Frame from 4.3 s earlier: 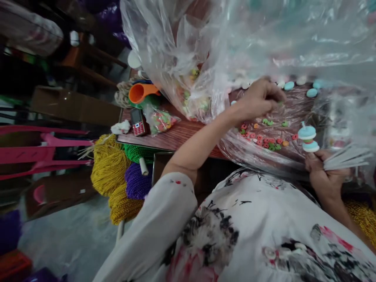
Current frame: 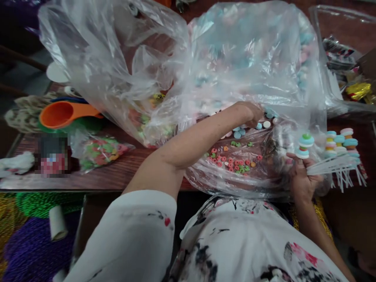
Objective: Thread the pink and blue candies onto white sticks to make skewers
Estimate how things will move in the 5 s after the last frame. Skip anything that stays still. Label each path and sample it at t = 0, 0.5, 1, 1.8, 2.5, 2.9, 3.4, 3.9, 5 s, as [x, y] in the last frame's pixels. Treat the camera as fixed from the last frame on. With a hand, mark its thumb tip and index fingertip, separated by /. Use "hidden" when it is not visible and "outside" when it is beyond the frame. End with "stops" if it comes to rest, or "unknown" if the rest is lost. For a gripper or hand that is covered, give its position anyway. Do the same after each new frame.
partly threaded candy skewer: [304, 146] [319, 142] [292, 149] [284, 157] [292, 158] [296, 161] [282, 158] [279, 156] [250, 155]
bundle of white sticks: [332, 164] [344, 161] [319, 172] [312, 172] [317, 177] [320, 182] [310, 175] [300, 166] [250, 170]
right hand: [297, 158]/[291, 155] [309, 153]/[303, 151] [281, 163]/[276, 158] [279, 170]/[274, 171] [285, 172]/[282, 176] [285, 173]/[282, 178] [280, 171]/[276, 172] [281, 169]/[274, 171] [261, 176]/[262, 155]

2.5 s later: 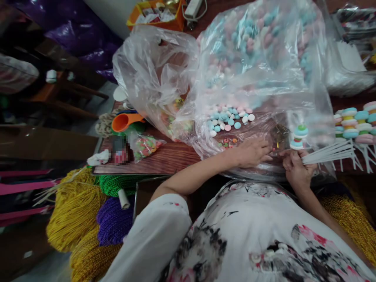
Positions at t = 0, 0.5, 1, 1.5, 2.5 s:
partly threaded candy skewer: [299, 138] [303, 140] [290, 139] [289, 139] [259, 141]
bundle of white sticks: [326, 153] [330, 157] [319, 152] [311, 146] [261, 155]
right hand: [292, 151]/[291, 157] [292, 152]/[291, 158] [288, 152]/[285, 153] [290, 151]/[285, 155] [272, 160]/[270, 140]

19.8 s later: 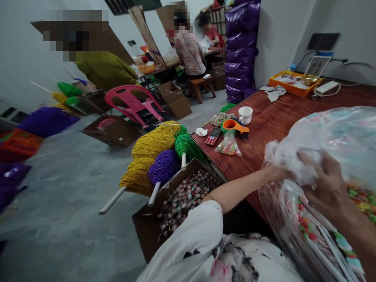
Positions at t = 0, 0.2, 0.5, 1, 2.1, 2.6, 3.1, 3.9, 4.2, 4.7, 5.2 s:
bundle of white sticks: [326, 247] [326, 247] [326, 247] [326, 247] [326, 247] [326, 247] [326, 247] [326, 247] [326, 247] [326, 247] outside
clear plastic bag for colorful candy rings: [291, 161] [290, 125] [270, 124] [273, 125] [268, 122] [271, 128] [267, 119] stops
orange tape dispenser with green tape: [234, 127] [234, 127] [234, 127] [236, 125] [225, 109] [276, 108] [282, 105] [274, 111] stops
right hand: [300, 181]/[307, 158] [295, 139]/[289, 127] [274, 133]/[274, 120] [271, 138]/[269, 132] [270, 141]/[268, 133] [267, 140]/[265, 133] [308, 207]/[303, 195] [357, 280]/[344, 264] [349, 278]/[341, 261] [348, 272]/[337, 261] outside/[358, 273]

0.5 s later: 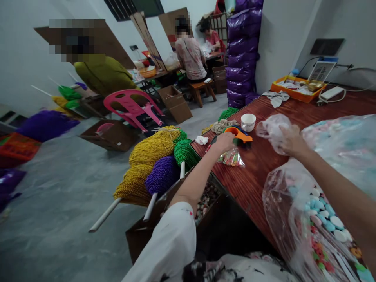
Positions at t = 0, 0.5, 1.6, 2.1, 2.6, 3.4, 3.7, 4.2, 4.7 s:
bundle of white sticks: [335, 257] [335, 257] [335, 257] [335, 257] [335, 257] [335, 257] [335, 257] [335, 257] outside
orange tape dispenser with green tape: [237, 136] [240, 134] [228, 118] [282, 115] [290, 113] [281, 119] stops
left hand: [231, 143]/[235, 138] [233, 136]/[233, 139] [225, 125]/[225, 123] [286, 121]/[282, 120] [300, 114]/[292, 109] [310, 181]/[308, 174] [354, 262]/[346, 257] outside outside
right hand: [281, 143]/[280, 128] [276, 147]/[274, 140] [276, 151]/[274, 141] [272, 150]/[270, 141] [326, 233]/[317, 216] outside outside outside outside

